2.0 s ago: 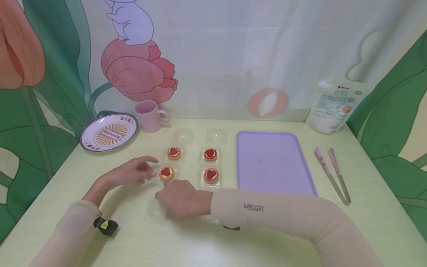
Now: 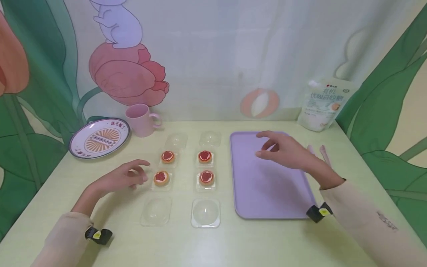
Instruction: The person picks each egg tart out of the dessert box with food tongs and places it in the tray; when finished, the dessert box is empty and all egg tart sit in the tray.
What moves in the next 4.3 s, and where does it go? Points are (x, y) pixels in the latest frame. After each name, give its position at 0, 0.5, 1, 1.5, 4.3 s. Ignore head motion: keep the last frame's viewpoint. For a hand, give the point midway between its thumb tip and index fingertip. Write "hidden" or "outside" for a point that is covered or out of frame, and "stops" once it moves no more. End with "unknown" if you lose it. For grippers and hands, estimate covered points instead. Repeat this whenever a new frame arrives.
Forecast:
pink-tipped metal tongs: (322, 160) (322, 160) (324, 167) (320, 168) (319, 148)
left hand: (155, 169) (162, 171) (163, 176) (162, 174) (161, 172)
right hand: (253, 145) (319, 154) (313, 156) (317, 155) (316, 138)

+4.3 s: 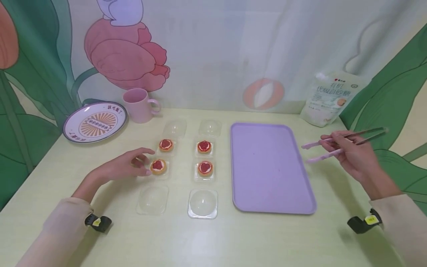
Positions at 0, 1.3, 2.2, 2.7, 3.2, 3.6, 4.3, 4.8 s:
pink-tipped metal tongs: (344, 144) (312, 139) (300, 130) (258, 134) (249, 146) (246, 150) (247, 150) (250, 149)
egg tart with red topping: (158, 167) (158, 167) (162, 161) (205, 165) (215, 167) (220, 169) stops
clear plastic dessert box base: (157, 171) (158, 171) (161, 164) (205, 167) (214, 170) (217, 173) stops
left hand: (159, 161) (160, 165) (166, 160) (204, 161) (216, 166) (218, 167) stops
right hand: (322, 134) (296, 137) (284, 129) (246, 134) (238, 149) (235, 153) (240, 152) (244, 150)

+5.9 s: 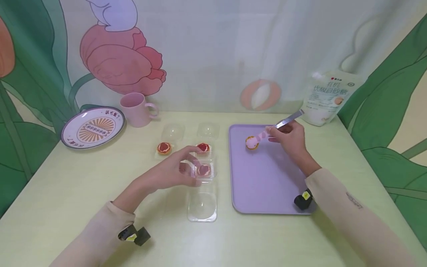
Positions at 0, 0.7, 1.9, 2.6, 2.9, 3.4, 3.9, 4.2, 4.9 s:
pink-tipped metal tongs: (274, 128) (272, 128) (274, 124) (276, 121) (281, 119) (284, 117) (287, 115) (290, 115) (294, 111)
clear plastic dessert box base: (203, 171) (204, 171) (203, 170) (199, 170) (176, 166) (154, 171) (159, 177) stops
left hand: (204, 165) (204, 166) (203, 167) (198, 165) (177, 161) (157, 165) (160, 170) (155, 151) (167, 144)
right hand: (266, 128) (265, 126) (265, 123) (266, 121) (271, 117) (273, 115) (275, 114) (277, 114) (281, 111)

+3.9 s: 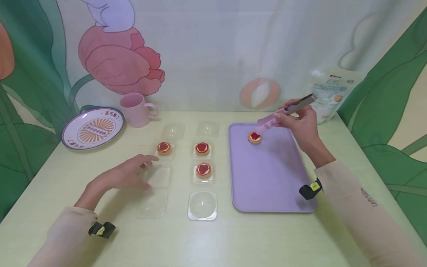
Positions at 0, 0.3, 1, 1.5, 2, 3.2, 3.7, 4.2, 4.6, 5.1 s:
pink-tipped metal tongs: (286, 113) (288, 113) (293, 110) (292, 110) (293, 110) (243, 138) (240, 143) stops
egg tart with red topping: (163, 148) (163, 148) (163, 148) (165, 148) (162, 142) (210, 164) (214, 169) stops
clear plastic dessert box base: (163, 151) (163, 151) (163, 151) (165, 150) (162, 145) (210, 166) (214, 171) (216, 174) stops
left hand: (160, 170) (154, 151) (166, 144) (168, 146) (166, 143) (211, 162) (218, 168) stops
right hand: (274, 113) (276, 113) (280, 109) (280, 110) (281, 110) (235, 136) (231, 143) (232, 145) (231, 147) (235, 144)

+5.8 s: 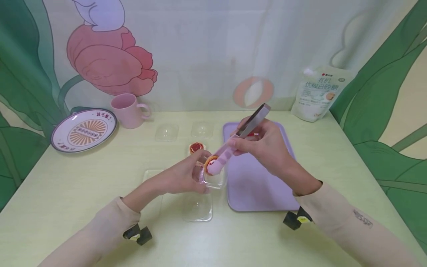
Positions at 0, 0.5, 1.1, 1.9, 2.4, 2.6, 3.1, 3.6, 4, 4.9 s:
pink-tipped metal tongs: (238, 139) (269, 117) (292, 113) (286, 120) (284, 117) (285, 116) (301, 105) (298, 102) (297, 103) (274, 116)
egg tart with red topping: (212, 165) (237, 141) (266, 132) (267, 138) stops
clear plastic dessert box base: (212, 174) (206, 169) (200, 168) (199, 169) (198, 168) (192, 159) (157, 140) (159, 153) stops
left hand: (211, 170) (205, 169) (199, 166) (198, 167) (195, 165) (188, 158) (163, 140) (162, 146) (164, 137) (196, 145)
right hand: (233, 136) (261, 116) (282, 111) (276, 116) (275, 115) (278, 113) (290, 103) (289, 100) (288, 100) (267, 113)

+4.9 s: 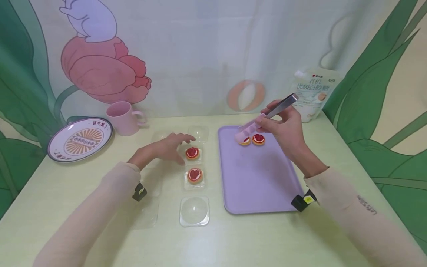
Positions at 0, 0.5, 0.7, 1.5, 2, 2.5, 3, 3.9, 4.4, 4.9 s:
pink-tipped metal tongs: (266, 118) (260, 121) (258, 121) (252, 119) (242, 133) (237, 140) (237, 142) (237, 138) (269, 115) (266, 134)
egg tart with red topping: (193, 153) (188, 147) (188, 146) (200, 143) (212, 157) (214, 162) (215, 166) (217, 161) (241, 136) (248, 154)
clear plastic dessert box base: (193, 156) (188, 150) (188, 149) (199, 146) (210, 160) (212, 165) (213, 168) (211, 169) (207, 164) (194, 153)
left hand: (192, 150) (188, 145) (188, 144) (200, 143) (211, 155) (215, 159) (216, 164) (215, 163) (210, 160) (200, 151)
right hand: (258, 115) (253, 118) (251, 118) (244, 116) (236, 131) (230, 137) (231, 140) (232, 135) (261, 114) (260, 132)

